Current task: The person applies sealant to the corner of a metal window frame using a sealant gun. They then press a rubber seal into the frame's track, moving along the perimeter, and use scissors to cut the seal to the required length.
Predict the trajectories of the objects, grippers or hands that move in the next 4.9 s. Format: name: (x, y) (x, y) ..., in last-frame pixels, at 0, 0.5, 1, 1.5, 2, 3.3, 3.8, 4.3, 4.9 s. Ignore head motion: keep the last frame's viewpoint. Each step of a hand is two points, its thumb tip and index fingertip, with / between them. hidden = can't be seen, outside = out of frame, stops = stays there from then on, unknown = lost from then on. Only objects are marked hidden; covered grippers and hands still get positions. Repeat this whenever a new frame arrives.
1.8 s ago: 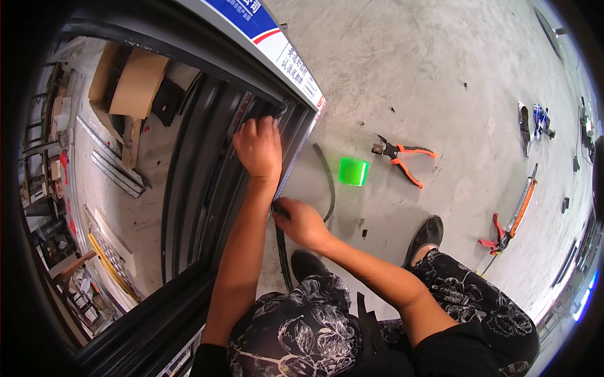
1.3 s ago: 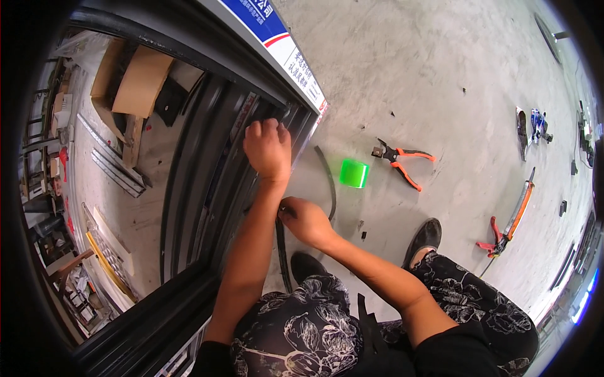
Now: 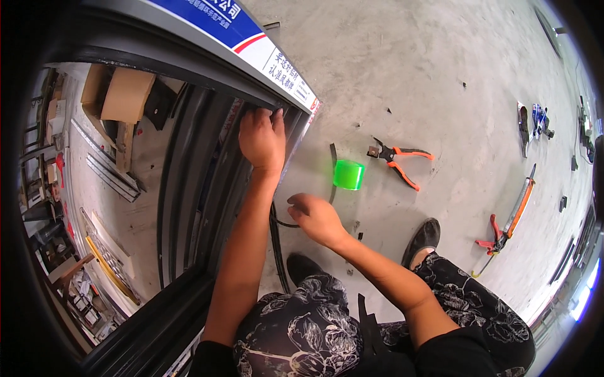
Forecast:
black rubber seal strip: (272, 213) (271, 217) (270, 217) (274, 218) (271, 215) (272, 218) (273, 219) (255, 221) (247, 212)
left hand: (277, 112)/(270, 110) (275, 118)/(268, 113) (276, 114)/(268, 109) (277, 121)/(268, 115) (279, 107)/(269, 107) (275, 115)/(268, 111) (269, 139)/(261, 128) (265, 217)/(266, 216) (245, 254)/(246, 256)
right hand: (292, 209)/(293, 201) (283, 213)/(284, 205) (281, 214)/(282, 206) (288, 214)/(288, 205) (289, 208)/(291, 199) (286, 214)/(287, 207) (295, 202)/(295, 194) (278, 136)/(275, 132) (279, 129)/(279, 128)

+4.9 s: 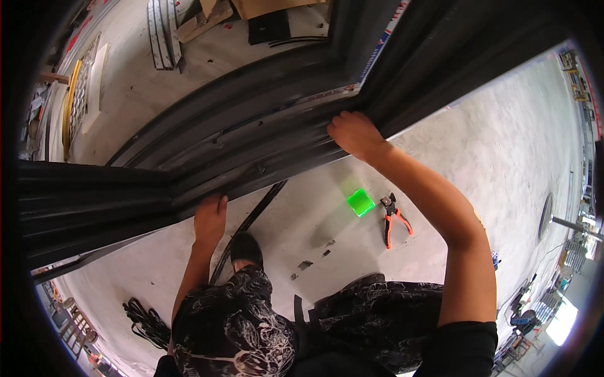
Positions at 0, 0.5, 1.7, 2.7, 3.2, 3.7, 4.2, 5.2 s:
black rubber seal strip: (264, 168) (260, 166) (250, 165) (273, 161) (278, 158) (282, 153) (248, 168) (231, 175)
left hand: (225, 198)/(221, 200) (218, 197)/(215, 194) (218, 188)/(215, 182) (269, 172)/(264, 162) (270, 170)/(260, 167) (269, 182)/(261, 173) (208, 198)/(206, 193) (207, 191)/(205, 188)
right hand: (341, 135)/(341, 134) (333, 139)/(331, 136) (304, 147)/(303, 145) (284, 153)/(286, 151) (304, 145)/(305, 143) (320, 139)/(321, 138) (277, 159)/(275, 156) (252, 171)/(253, 163)

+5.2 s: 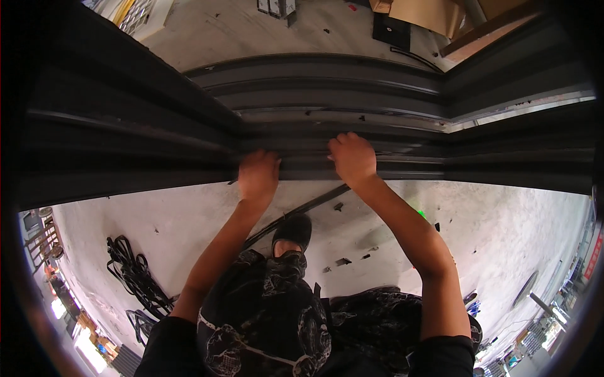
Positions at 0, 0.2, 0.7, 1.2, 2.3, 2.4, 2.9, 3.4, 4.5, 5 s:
black rubber seal strip: (311, 155) (306, 154) (314, 152) (326, 151) (297, 152) (298, 152) (307, 155) (313, 154) (289, 154) (280, 153)
left hand: (276, 161)/(274, 157) (274, 162)/(273, 158) (273, 161)/(272, 157) (257, 164)/(258, 156) (247, 174)/(254, 163) (246, 173)/(254, 163) (247, 174)/(253, 167) (250, 169)/(251, 164) (244, 158)/(255, 156) (246, 159)/(254, 160)
right hand: (331, 159)/(336, 151) (325, 158)/(329, 150) (322, 155)/(323, 150) (391, 158)/(397, 154) (304, 159)/(307, 151) (304, 158)/(306, 151) (317, 158)/(318, 152) (329, 158)/(329, 154) (297, 156)/(296, 152) (290, 156)/(287, 152)

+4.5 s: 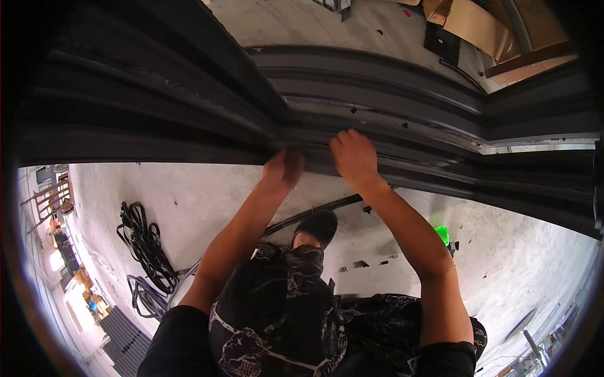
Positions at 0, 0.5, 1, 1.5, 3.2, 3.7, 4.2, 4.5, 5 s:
orange-handled cutting pliers: (453, 253) (453, 253) (453, 253) (453, 253) (453, 253) (445, 259) (450, 269) (459, 251) (346, 144)
black rubber seal strip: (328, 148) (321, 146) (313, 147) (312, 146) (380, 159) (361, 147) (367, 151) (383, 154) (327, 145)
left hand: (282, 145)/(293, 145) (285, 146)/(293, 148) (283, 145)/(286, 147) (279, 143)/(283, 143) (258, 142)/(262, 138) (264, 146)/(269, 144) (274, 144)/(278, 142) (311, 150)/(307, 144) (314, 153)/(313, 146)
right hand: (337, 152)/(337, 148) (330, 151)/(327, 146) (322, 149)/(320, 145) (313, 146)/(311, 142) (439, 274)/(444, 267) (433, 263)/(455, 251) (446, 275)/(453, 265) (454, 256)/(455, 242) (363, 152)/(354, 138)

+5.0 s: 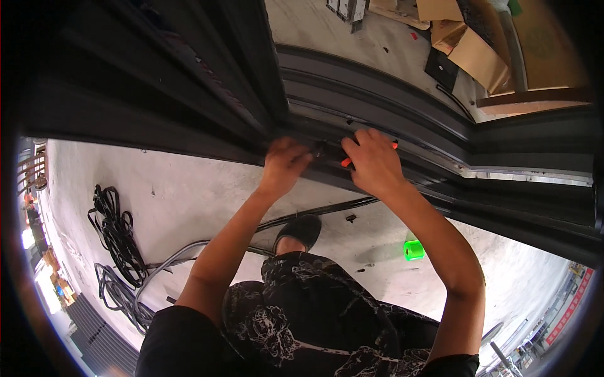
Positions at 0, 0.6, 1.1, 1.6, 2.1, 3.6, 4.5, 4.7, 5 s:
orange-handled cutting pliers: (347, 156) (344, 155) (342, 154) (372, 221) (360, 251) stops
black rubber seal strip: (319, 152) (315, 151) (314, 151) (353, 165) (346, 163) (339, 162) (357, 165) (360, 167) (360, 169)
left hand: (305, 159)/(305, 151) (305, 160)/(306, 154) (303, 160)/(302, 154) (269, 173)/(264, 163) (266, 173)/(259, 159) (256, 184)/(258, 176) (272, 179)/(275, 169) (312, 161)/(316, 147) (324, 161)/(326, 152)
right hand: (356, 163)/(349, 149) (353, 161)/(347, 148) (349, 158)/(346, 148) (364, 222)/(364, 209) (289, 150)/(287, 145) (270, 146)/(275, 143) (298, 143)/(302, 140) (342, 163)/(346, 160) (339, 163)/(341, 161)

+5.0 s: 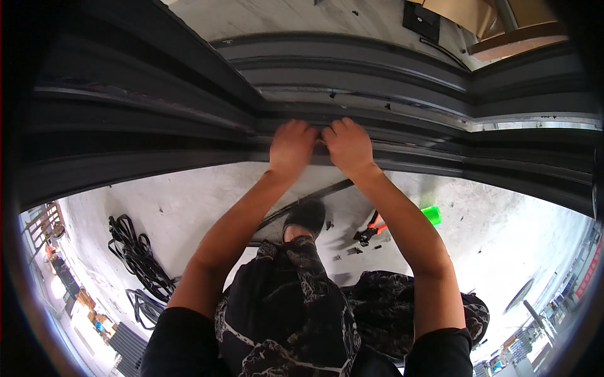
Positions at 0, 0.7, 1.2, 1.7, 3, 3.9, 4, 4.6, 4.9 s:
black rubber seal strip: (354, 142) (350, 141) (352, 139) (353, 139) (397, 145) (397, 145) (397, 145) hidden hidden
left hand: (314, 142)/(314, 133) (280, 177)/(276, 156) (262, 156)/(259, 149) (262, 156)/(260, 151) (331, 158)/(339, 147) (337, 144)/(343, 134) (380, 142)/(385, 130) (447, 147)/(446, 139) (438, 133)/(438, 125)
right hand: (330, 140)/(331, 138) (333, 141)/(333, 136) (328, 142)/(326, 134) (328, 139)/(327, 133) (443, 171)/(447, 162) (434, 168)/(436, 163) (418, 180)/(417, 174) (420, 259)/(418, 255) (408, 261)/(406, 259)

